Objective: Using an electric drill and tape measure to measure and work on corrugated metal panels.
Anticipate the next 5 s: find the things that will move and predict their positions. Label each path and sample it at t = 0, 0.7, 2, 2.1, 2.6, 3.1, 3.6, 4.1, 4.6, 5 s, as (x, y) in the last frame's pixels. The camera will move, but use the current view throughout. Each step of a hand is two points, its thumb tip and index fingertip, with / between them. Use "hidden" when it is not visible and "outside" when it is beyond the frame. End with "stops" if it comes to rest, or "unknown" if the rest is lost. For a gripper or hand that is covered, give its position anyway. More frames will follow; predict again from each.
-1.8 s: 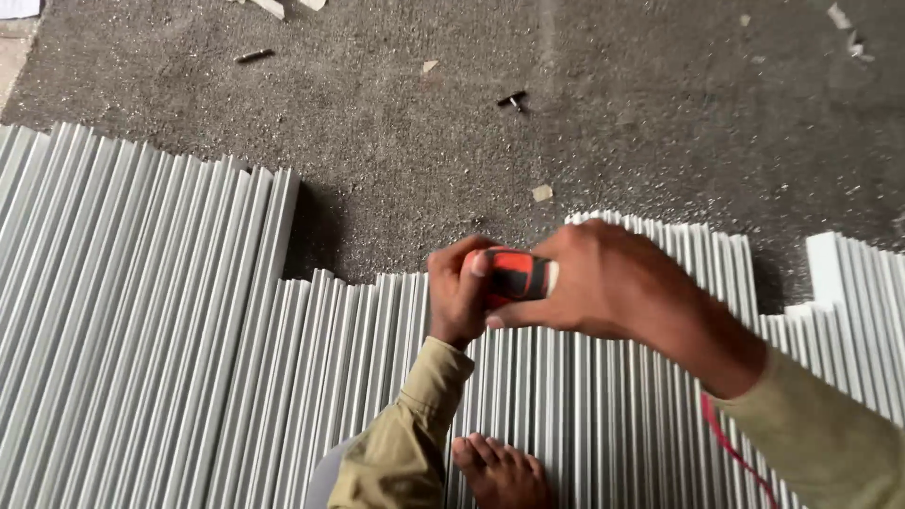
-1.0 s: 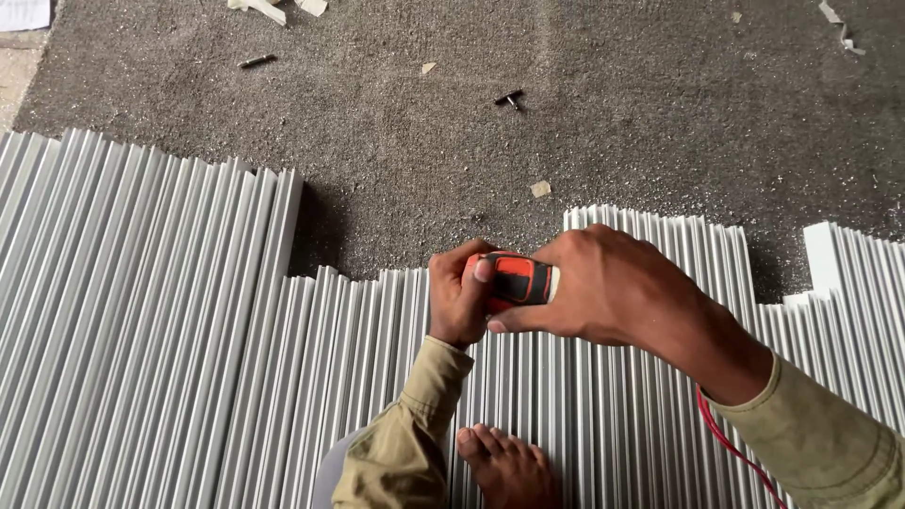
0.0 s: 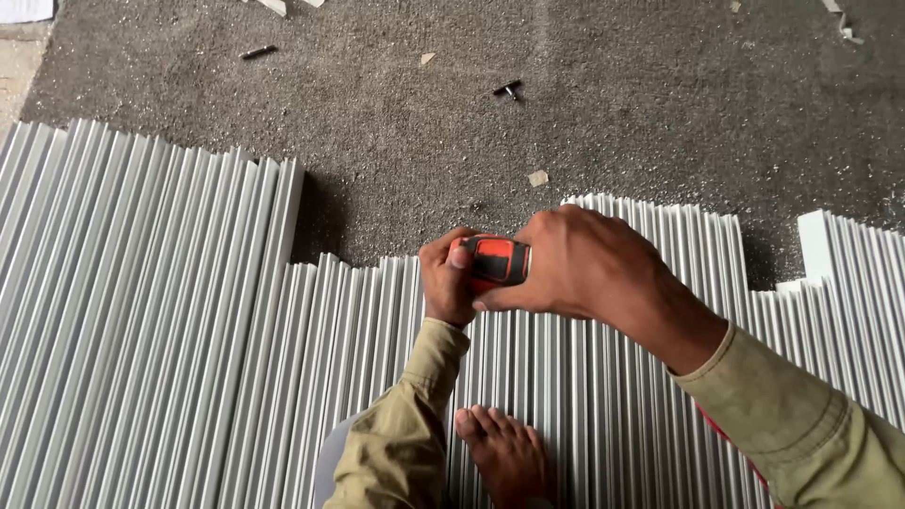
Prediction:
orange and black electric drill: (491, 262) (499, 252) (474, 224) (468, 223) (476, 227) (480, 232) (476, 232) (482, 236) (494, 234) (496, 235)
red power cord: (724, 436) (720, 410) (700, 379) (699, 377) (693, 375) (690, 389) (686, 399) (663, 378) (677, 386) (677, 386)
left hand: (460, 249)/(489, 247) (465, 235)/(482, 229) (438, 207)/(466, 217) (433, 211)/(465, 217) (440, 218)/(470, 218) (446, 223)/(475, 222) (442, 220)/(474, 223) (459, 215)/(478, 219) (467, 215)/(479, 231) (469, 216)/(478, 233)
right hand: (487, 318)/(546, 290) (491, 305)/(547, 281) (470, 271)/(524, 240) (469, 272)/(527, 244) (472, 279)/(520, 239) (475, 283)/(528, 247) (469, 284)/(531, 255) (475, 283)/(526, 268) (482, 281)/(555, 267) (477, 283)/(545, 267)

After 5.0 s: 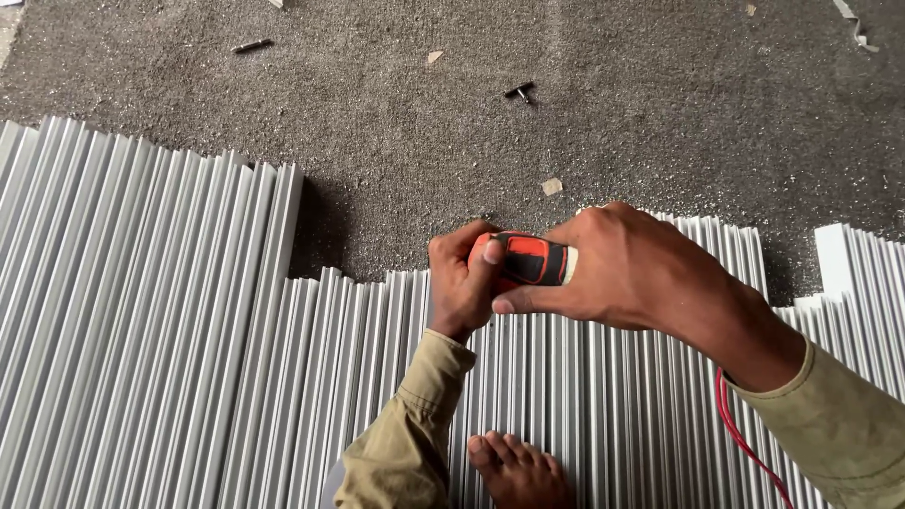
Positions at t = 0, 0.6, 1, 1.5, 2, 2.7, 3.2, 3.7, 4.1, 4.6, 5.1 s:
orange and black electric drill: (525, 260) (521, 261) (506, 250) (509, 259) (512, 274) (497, 230) (478, 244) (472, 244) (474, 248) (473, 249) (479, 255)
red power cord: (740, 441) (749, 443) (754, 437) (756, 450) (723, 418) (722, 401) (736, 421) (737, 435) (739, 433) (737, 440) (700, 420)
left hand: (496, 240)/(500, 253) (493, 248)/(508, 248) (474, 241)/(498, 243) (477, 254)/(499, 254) (491, 264)/(502, 257) (458, 211)/(470, 236) (444, 238)/(474, 235) (437, 235)/(472, 234) (436, 243)/(471, 233) (438, 246)/(474, 235) (454, 243)/(473, 240)
right hand: (507, 316)/(580, 296) (508, 319)/(581, 297) (498, 306)/(570, 276) (500, 315)/(564, 285) (502, 327)/(550, 302) (485, 283)/(564, 268) (479, 304)/(550, 267) (475, 305)/(543, 266) (479, 305)/(542, 263) (477, 306)/(539, 267) (475, 313)/(538, 282)

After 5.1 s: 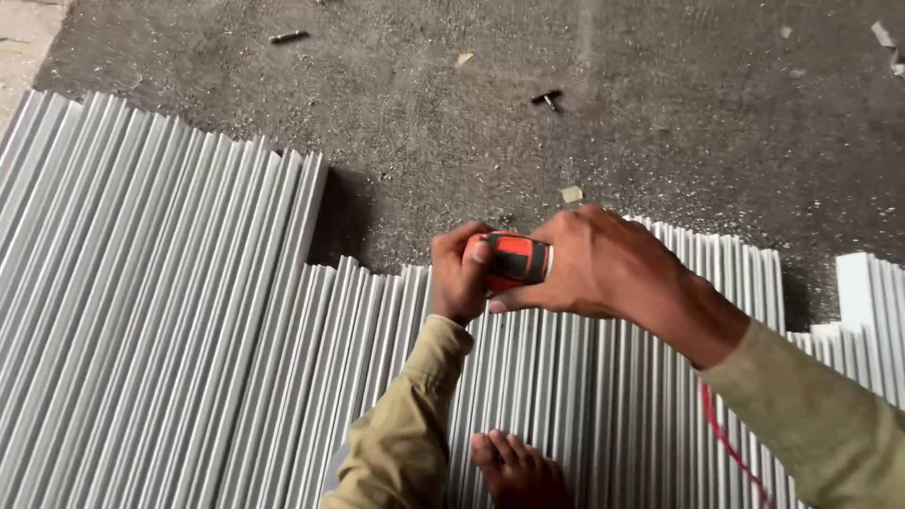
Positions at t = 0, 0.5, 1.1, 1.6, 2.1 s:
orange and black electric drill: (509, 260) (526, 259) (516, 267) (512, 269) (535, 267)
red power cord: (725, 443) (745, 457) (759, 475) (762, 484) (744, 443)
right hand: (503, 316)/(566, 292) (518, 323)/(590, 299) (512, 329)/(578, 288) (513, 331)/(581, 294) (520, 330)/(578, 308)

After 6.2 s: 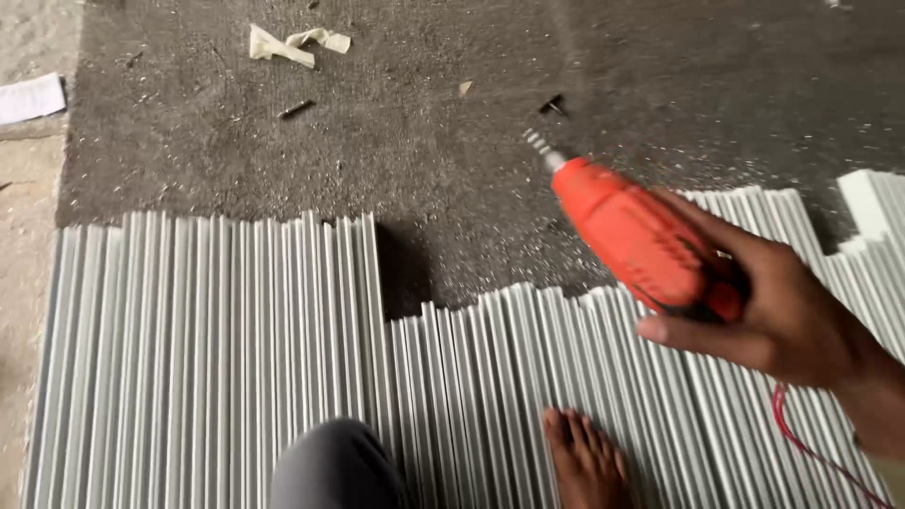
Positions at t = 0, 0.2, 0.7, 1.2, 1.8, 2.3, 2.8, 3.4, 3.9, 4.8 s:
orange and black electric drill: (643, 240) (681, 301) (691, 316) (660, 310) (668, 304) (664, 308) (640, 314) (660, 310) (665, 303) (648, 306)
red power cord: (800, 445) outside outside outside outside outside hidden hidden hidden hidden
right hand: (655, 330)/(665, 199) (693, 384)/(676, 243) (704, 347)/(688, 335) (673, 362)/(677, 327) (665, 360)/(667, 321) (662, 361)/(675, 327) (648, 368)/(645, 311) (668, 361)/(658, 314) (661, 353)/(670, 313) (661, 365)/(686, 330)

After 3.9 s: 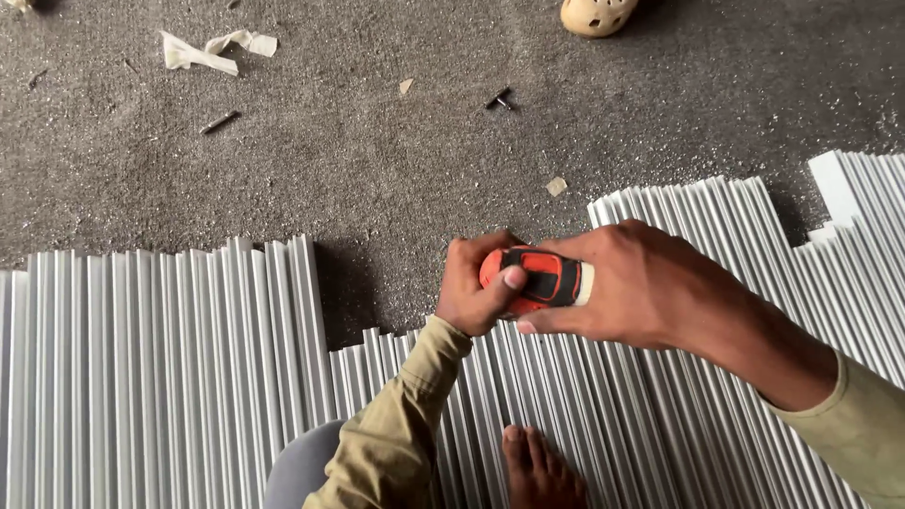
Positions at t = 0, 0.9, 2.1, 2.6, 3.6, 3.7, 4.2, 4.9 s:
orange and black electric drill: (536, 280) (519, 286) (521, 290) (514, 283) (528, 292) (530, 298) (507, 303) (515, 289)
left hand: (521, 274)/(524, 265) (499, 282)/(505, 266) (505, 281)/(506, 273) (495, 275)/(504, 266) (513, 281)/(506, 281) (513, 284)/(508, 283) (483, 300)/(495, 283) (490, 281)/(497, 272)
right hand: (522, 338)/(547, 290) (522, 351)/(556, 307) (516, 352)/(543, 314) (505, 346)/(542, 311) (513, 354)/(553, 331) (516, 357)/(555, 334) (507, 364)/(532, 315) (502, 362)/(534, 322)

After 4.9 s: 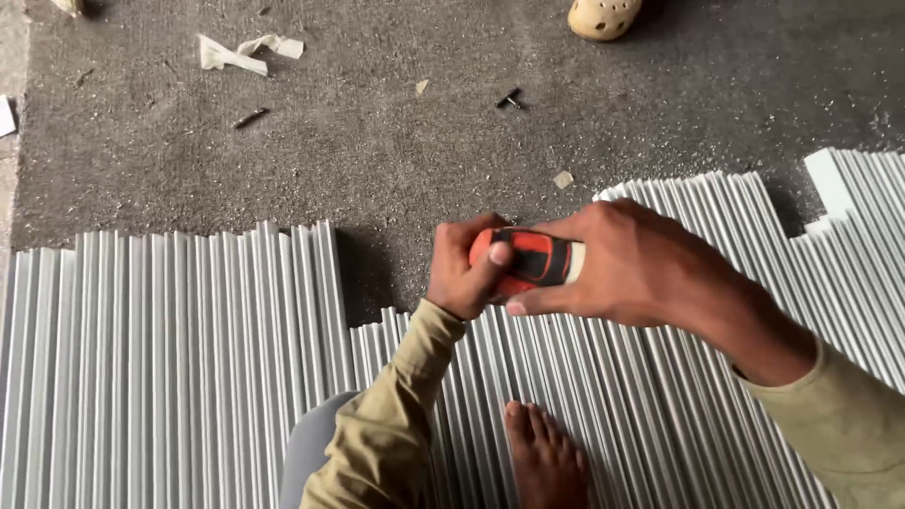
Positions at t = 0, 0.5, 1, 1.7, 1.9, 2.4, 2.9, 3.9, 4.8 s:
orange and black electric drill: (526, 260) (503, 270) (476, 268) (497, 280) (496, 287) (495, 287) (500, 293) (494, 316) hidden
left hand: (504, 250)/(508, 250) (480, 259)/(493, 253) (449, 260)/(474, 255) (471, 271)/(483, 267) (471, 277)/(483, 273) (468, 290)/(490, 277) (475, 287)/(494, 274) (474, 313)/(484, 290) unknown
right hand: (514, 323)/(543, 292) (496, 323)/(529, 291) (480, 318)/(504, 276) (489, 342)/(524, 299) (487, 346)/(525, 310) (485, 341)/(520, 303) (488, 349)/(526, 313) (484, 375)/(502, 310) outside

